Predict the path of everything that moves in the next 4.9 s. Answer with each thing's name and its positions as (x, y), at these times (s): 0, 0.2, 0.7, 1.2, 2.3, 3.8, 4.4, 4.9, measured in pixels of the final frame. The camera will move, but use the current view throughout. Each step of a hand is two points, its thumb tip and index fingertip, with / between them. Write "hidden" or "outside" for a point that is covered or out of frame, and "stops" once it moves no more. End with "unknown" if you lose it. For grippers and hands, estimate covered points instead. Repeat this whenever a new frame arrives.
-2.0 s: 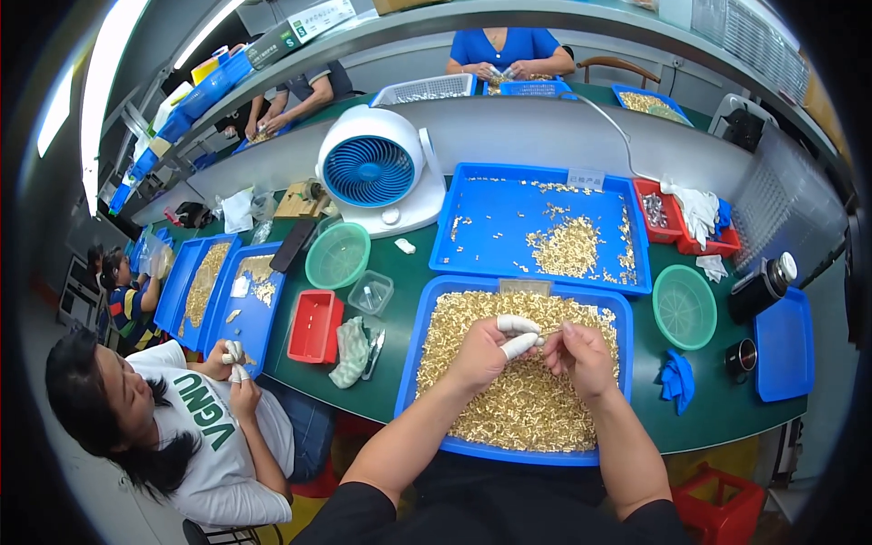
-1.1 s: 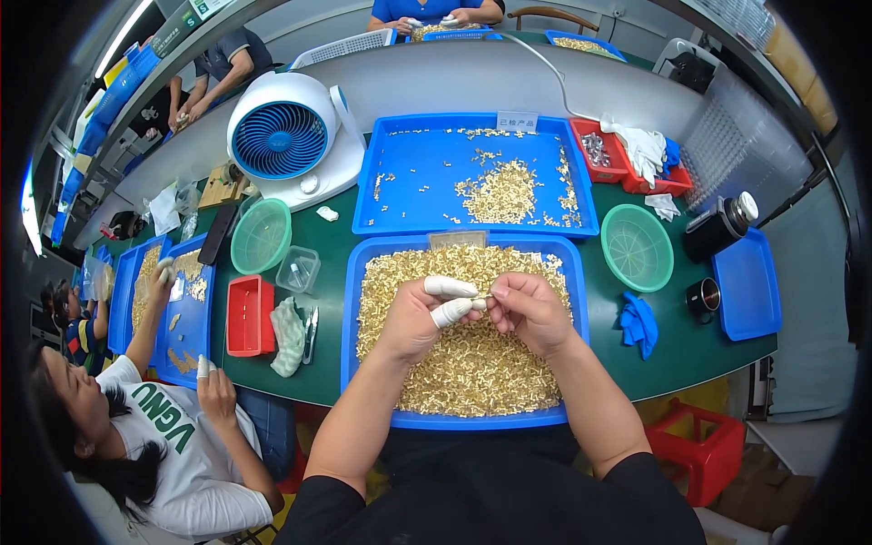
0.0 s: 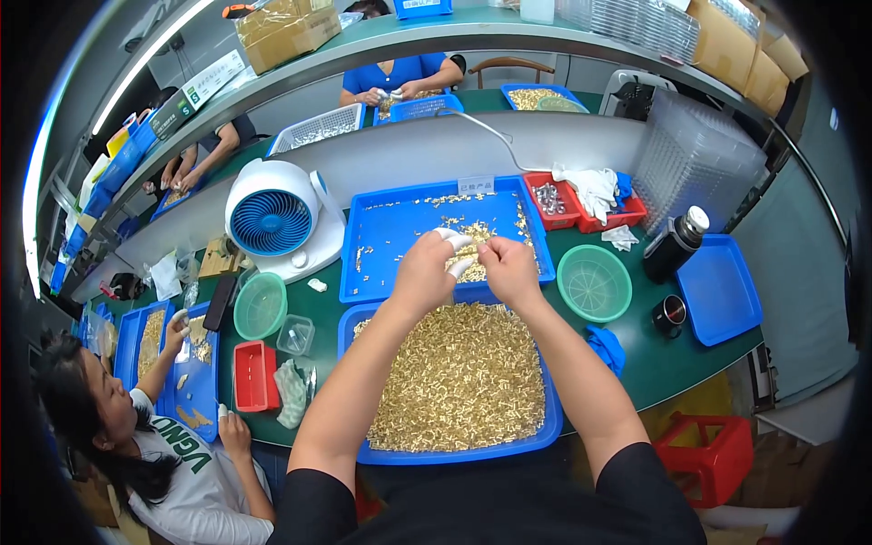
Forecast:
thin metal pin: (476, 245) (472, 248) (487, 252) (464, 330) (478, 331) (477, 332) (474, 330) (471, 328)
left hand: (466, 260)/(468, 236) (467, 257)/(471, 245) (442, 254)/(445, 247) (444, 392)/(440, 385) (455, 323)/(455, 326) (454, 327)/(454, 324) (469, 358)/(464, 341) (451, 341)/(450, 334)
right hand: (482, 245)/(483, 256) (478, 249)/(480, 259) (492, 253)/(493, 266) (470, 315)/(468, 325) (487, 317)/(485, 325) (484, 320)/(484, 331) (492, 309)/(490, 320) (481, 316)/(481, 326)

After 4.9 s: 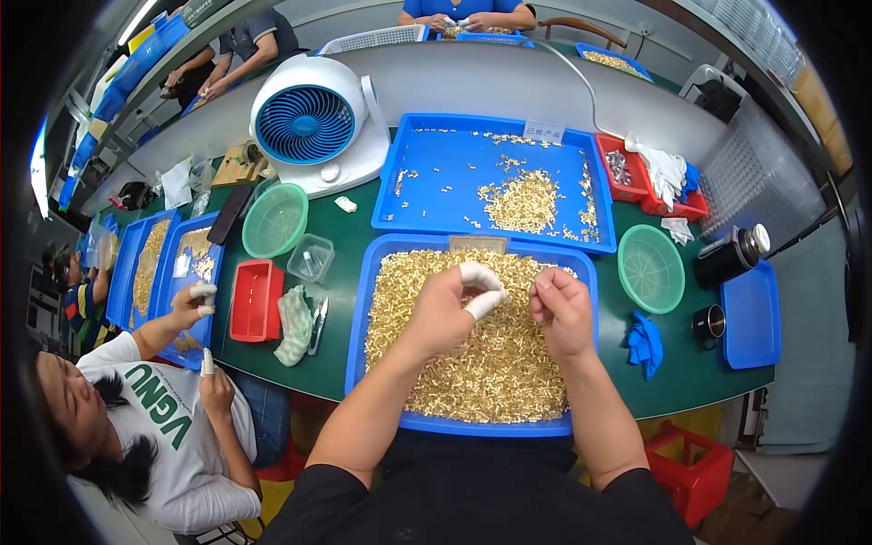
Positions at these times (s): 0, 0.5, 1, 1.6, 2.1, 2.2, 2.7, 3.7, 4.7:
left hand: (499, 298)/(500, 290) (498, 286)/(498, 279) (501, 286)/(501, 283) (492, 291)/(486, 290) (511, 327)/(510, 300) (510, 348)/(514, 328) (504, 317)/(495, 306) (508, 300)/(503, 282) (502, 285)/(506, 275)
right hand: (541, 276)/(537, 288) (533, 287)/(529, 303) (535, 288)/(533, 301) (521, 290)/(517, 303) (535, 275)/(529, 287) (538, 272)/(531, 284) (534, 276)/(529, 288) (536, 276)/(530, 288) (540, 282)/(537, 291)

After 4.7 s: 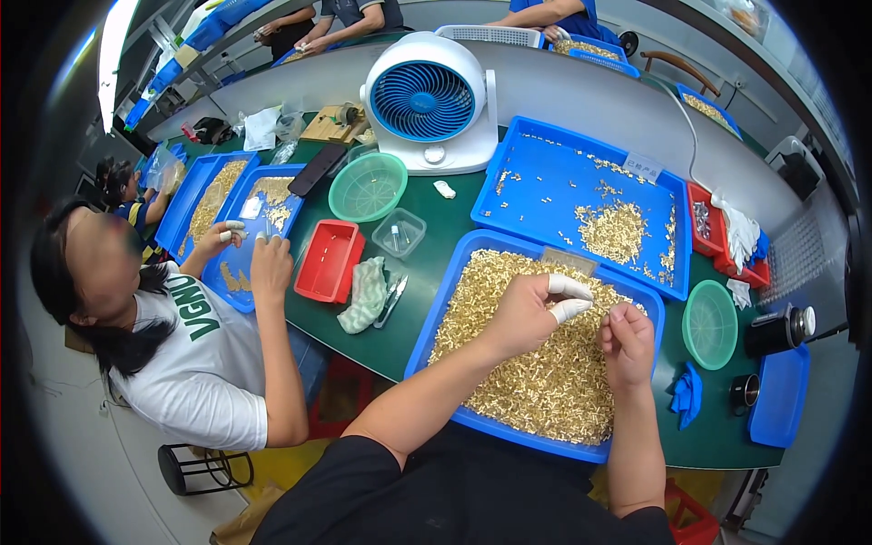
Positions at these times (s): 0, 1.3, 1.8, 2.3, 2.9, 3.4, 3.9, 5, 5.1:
thin metal pin: (604, 312) (594, 313) (595, 319) (628, 275) (670, 203) (626, 323) (605, 330) (593, 329) (591, 328)
left hand: (583, 304)/(589, 295) (581, 304)/(577, 300) (584, 315)/(574, 315) (569, 274)/(572, 300) (588, 309)/(575, 307) (570, 362)/(570, 355) (587, 314)/(590, 310) (575, 317)/(578, 312) (573, 315)/(575, 312)
right hand: (615, 309)/(610, 317) (607, 311)/(600, 325) (602, 314)/(595, 333) (649, 273)/(639, 289) (680, 203)/(684, 223) (635, 322)/(630, 327) (616, 331)/(611, 341) (604, 329)/(598, 339) (602, 328)/(596, 338)

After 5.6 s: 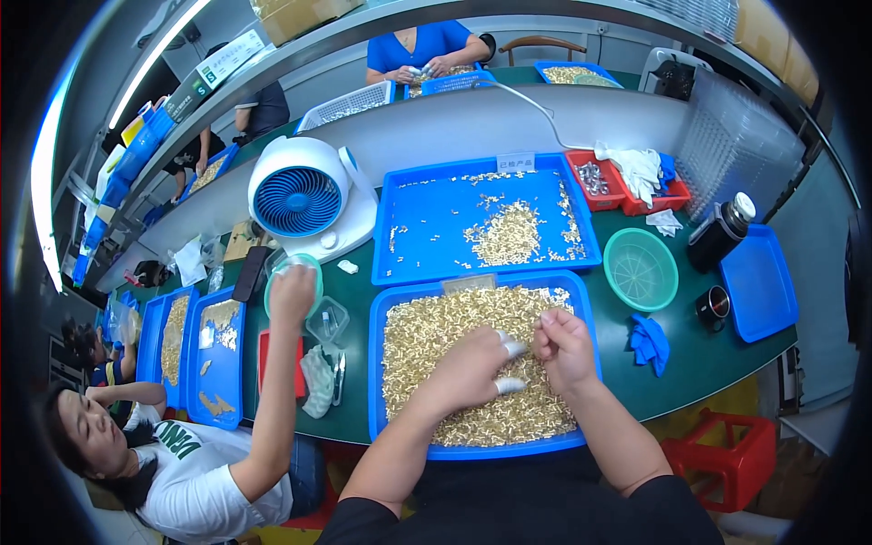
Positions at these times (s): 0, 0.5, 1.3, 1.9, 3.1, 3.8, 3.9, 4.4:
thin metal pin: (537, 317) (532, 324) (524, 331) hidden (526, 334) (522, 336) (521, 339) (544, 321)
left hand: (521, 369)/(521, 343) (508, 351)/(502, 344) (503, 330)/(503, 324) (514, 343)/(506, 330) (504, 331)/(505, 322) (507, 338)/(499, 333) (512, 345)/(503, 340) (521, 381)/(520, 373)
right hand: (541, 315)/(538, 324) (538, 317)/(534, 327) (533, 326)/(535, 335) (536, 322)/(535, 333) (532, 327)/(533, 338) (526, 332)/(527, 344) (524, 336)/(526, 348) (551, 313)/(548, 323)

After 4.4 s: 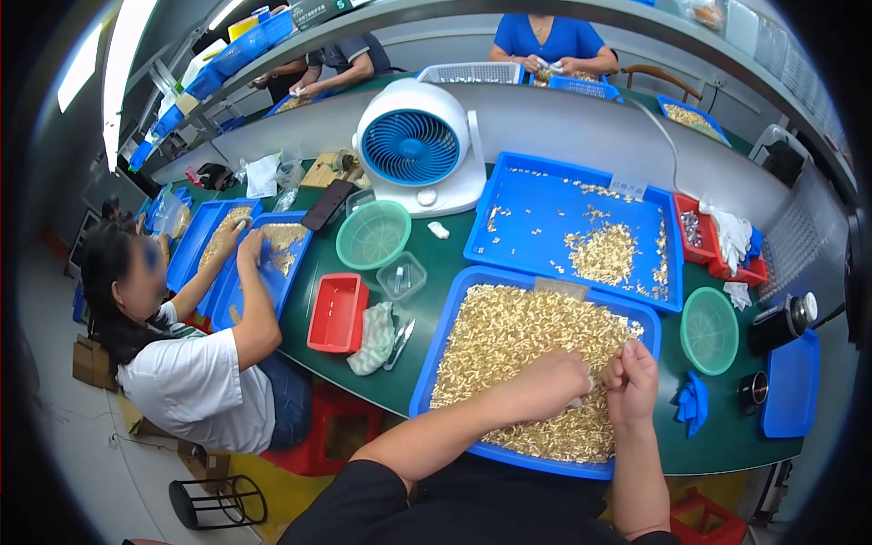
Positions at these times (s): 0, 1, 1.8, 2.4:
thin metal pin: (620, 347) (607, 358) (604, 366) (662, 257)
left hand: (576, 398)/(578, 390) (594, 352)/(596, 343) (593, 363)/(588, 353) (577, 314)/(580, 339)
right hand: (629, 343)/(623, 351) (618, 354)/(614, 366) (606, 360)/(604, 375) (677, 252)/(677, 272)

